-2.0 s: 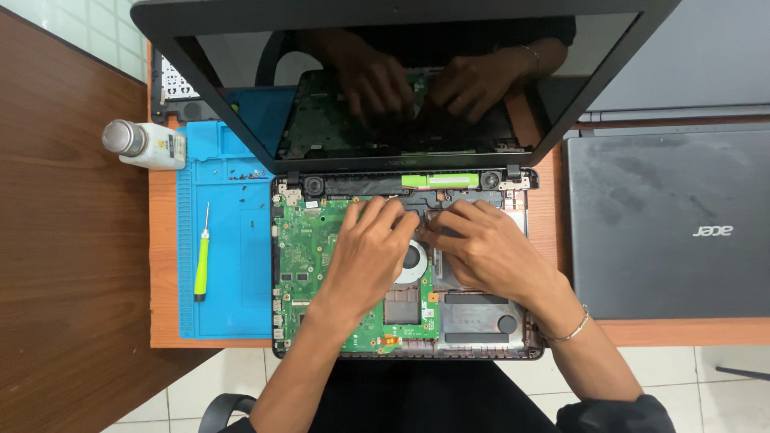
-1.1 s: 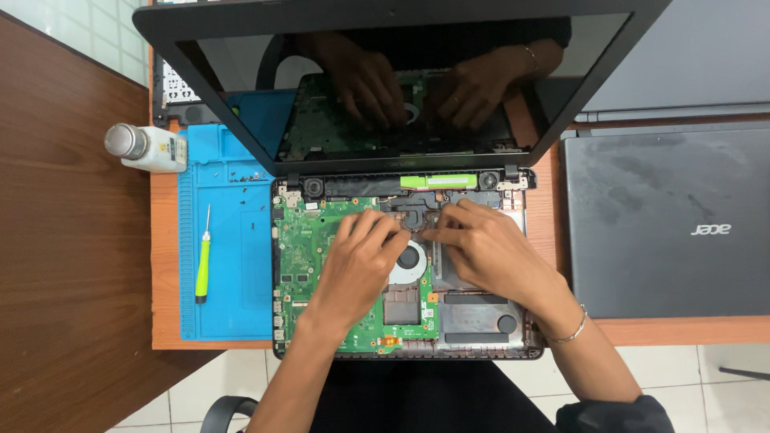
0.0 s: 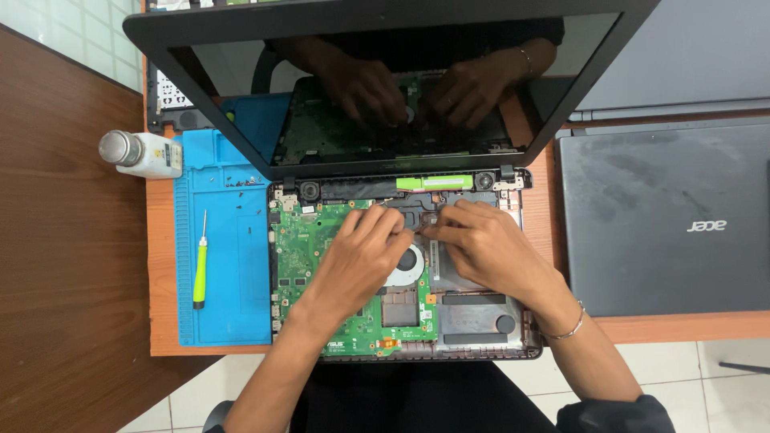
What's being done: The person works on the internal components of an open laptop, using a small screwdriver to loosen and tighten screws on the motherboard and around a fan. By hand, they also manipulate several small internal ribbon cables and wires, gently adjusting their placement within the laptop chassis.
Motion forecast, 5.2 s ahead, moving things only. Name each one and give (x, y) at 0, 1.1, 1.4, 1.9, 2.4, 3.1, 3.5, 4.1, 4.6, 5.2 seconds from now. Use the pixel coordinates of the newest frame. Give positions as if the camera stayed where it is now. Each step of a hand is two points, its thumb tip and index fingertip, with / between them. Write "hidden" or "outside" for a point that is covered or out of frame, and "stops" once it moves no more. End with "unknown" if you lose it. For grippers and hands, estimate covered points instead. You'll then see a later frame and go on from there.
left hand: (389, 247)/(400, 237) (388, 245)/(402, 235) (385, 242)/(401, 233) (385, 241)/(404, 233) (401, 231)/(409, 225) (405, 216)/(403, 215) (403, 210)/(397, 208) (403, 225)/(392, 222) (410, 234)/(401, 231) (407, 239)/(394, 237)
right hand: (453, 244)/(428, 235) (465, 227)/(440, 213) (479, 215)/(454, 197) (547, 209)/(521, 194) (486, 234)/(453, 203) (468, 242)/(443, 212) (464, 243)/(439, 213) (462, 243)/(434, 212) (463, 244)/(428, 213) (458, 247)/(425, 226)

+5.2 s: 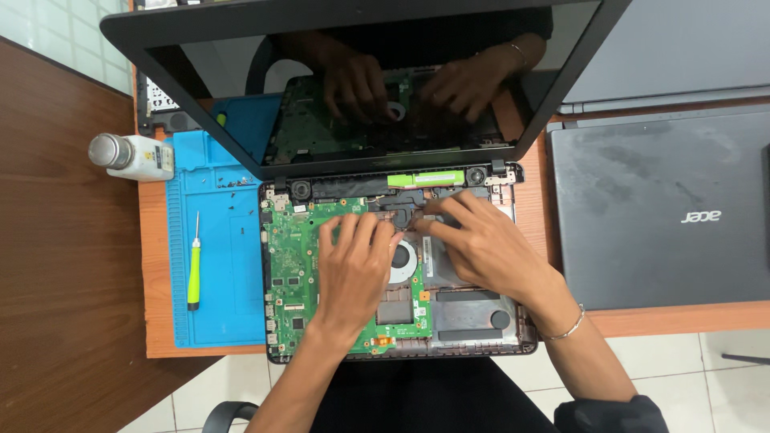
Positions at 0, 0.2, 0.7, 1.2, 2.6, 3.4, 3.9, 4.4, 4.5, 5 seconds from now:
left hand: (401, 236)/(388, 234) (400, 234)/(388, 233) (400, 232)/(388, 233) (395, 233)/(391, 233) (392, 242)/(401, 226) (395, 248)/(399, 238) (381, 244)/(388, 229) (375, 242)/(386, 229) (373, 240)/(386, 227) (362, 232)/(376, 219)
right hand: (452, 242)/(418, 222) (450, 244)/(414, 230) (448, 246)/(412, 231) (443, 250)/(412, 233) (451, 253)/(417, 235) (440, 259)/(414, 234) (445, 254)/(421, 243) (444, 253)/(422, 244) (447, 254)/(426, 245) (455, 237)/(440, 235)

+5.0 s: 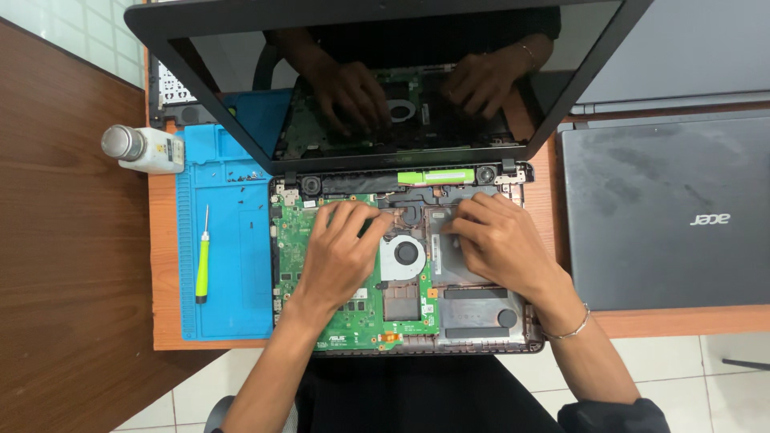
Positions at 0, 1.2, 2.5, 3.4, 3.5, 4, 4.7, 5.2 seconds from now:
left hand: (373, 229)/(388, 216) (349, 221)/(354, 213) (394, 255)/(396, 217) (397, 254)/(391, 216) (398, 254)/(389, 215) (401, 252)/(392, 213) (399, 252)/(401, 210) (401, 257)/(403, 216)
right hand: (465, 236)/(451, 234) (452, 246)/(419, 231) (457, 266)/(421, 230) (454, 269)/(419, 230) stops

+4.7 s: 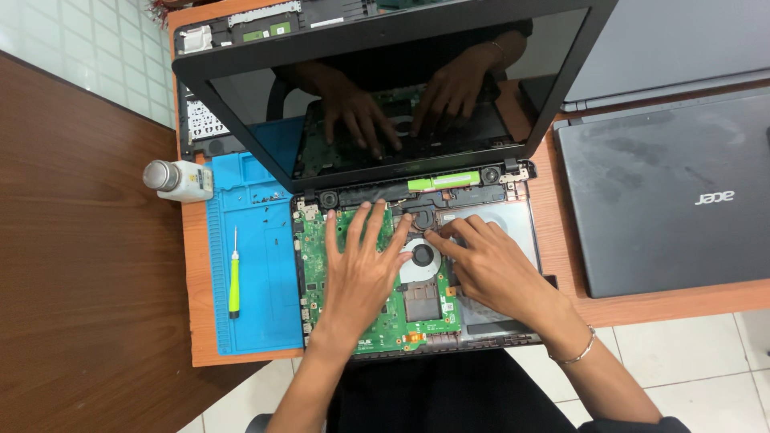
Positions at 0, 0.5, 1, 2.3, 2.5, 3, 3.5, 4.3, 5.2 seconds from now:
left hand: (412, 256)/(410, 216) (414, 260)/(413, 221) (412, 255)/(411, 224) (417, 255)/(410, 225) (415, 251)/(410, 225) (391, 259)/(391, 235) (396, 263)/(400, 235) (381, 272)/(386, 246) (313, 260)/(297, 228)
right hand: (466, 268)/(428, 232) (464, 269)/(427, 232) (463, 269)/(428, 233) (462, 270)/(430, 235) (463, 269)/(429, 237) (465, 270)/(437, 240) (462, 276)/(437, 250) (452, 273)/(438, 251) (503, 230)/(506, 198)

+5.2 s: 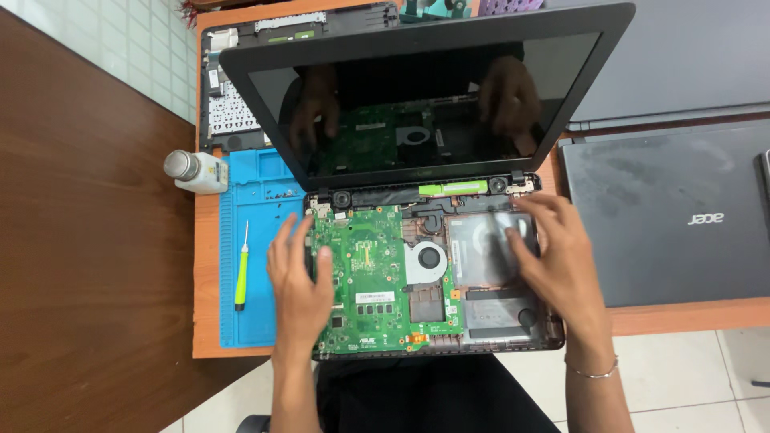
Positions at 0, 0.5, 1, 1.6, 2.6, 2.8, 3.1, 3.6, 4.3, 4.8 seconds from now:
left hand: (325, 251)/(311, 220) (291, 241)/(280, 215) (278, 252)/(276, 237) (302, 247)/(299, 233) (304, 245)/(301, 236) (303, 244)/(300, 235) (303, 242)/(301, 234) (301, 244)/(301, 236) (304, 249)/(304, 241) (311, 303)/(310, 293)
right hand: (509, 232)/(514, 203) (512, 224)/(541, 173) (517, 220)/(539, 174) (519, 224)/(537, 175) (521, 222)/(535, 175) (521, 222)/(536, 175) (519, 222)/(534, 175) (518, 223)/(533, 177) (521, 228)/(530, 186) (529, 268)/(536, 236)

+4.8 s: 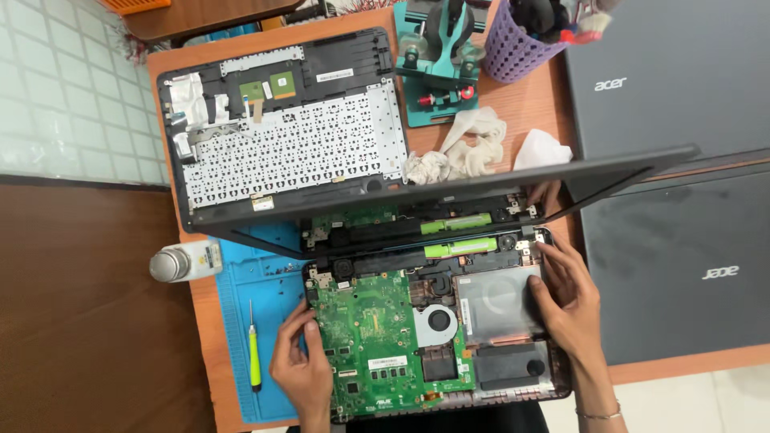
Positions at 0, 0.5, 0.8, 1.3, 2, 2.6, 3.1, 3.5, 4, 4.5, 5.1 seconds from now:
small green-handled screwdriver: (254, 351) (254, 351) (254, 351) (254, 351) (254, 351) (254, 351) (254, 351) (254, 351) (254, 301) (226, 309) (232, 322)
left hand: (309, 323)/(308, 312) (316, 317)/(314, 308) (305, 306)/(304, 296) (300, 274)/(300, 265) (384, 271)/(385, 255) (396, 289)/(406, 276) (392, 291)/(405, 277) (304, 288)/(298, 273) (268, 299)/(258, 292) (233, 314)/(236, 306) (244, 324)/(247, 316)
right hand: (532, 278)/(538, 245) (522, 273)/(529, 243) (534, 257)/(541, 225) (528, 235)/(533, 198) (469, 285)/(468, 260) (454, 301)/(451, 275) (453, 302)/(451, 277) (449, 298)/(450, 261) (433, 290)/(428, 248) (412, 274)/(396, 246) (388, 285)/(374, 257)

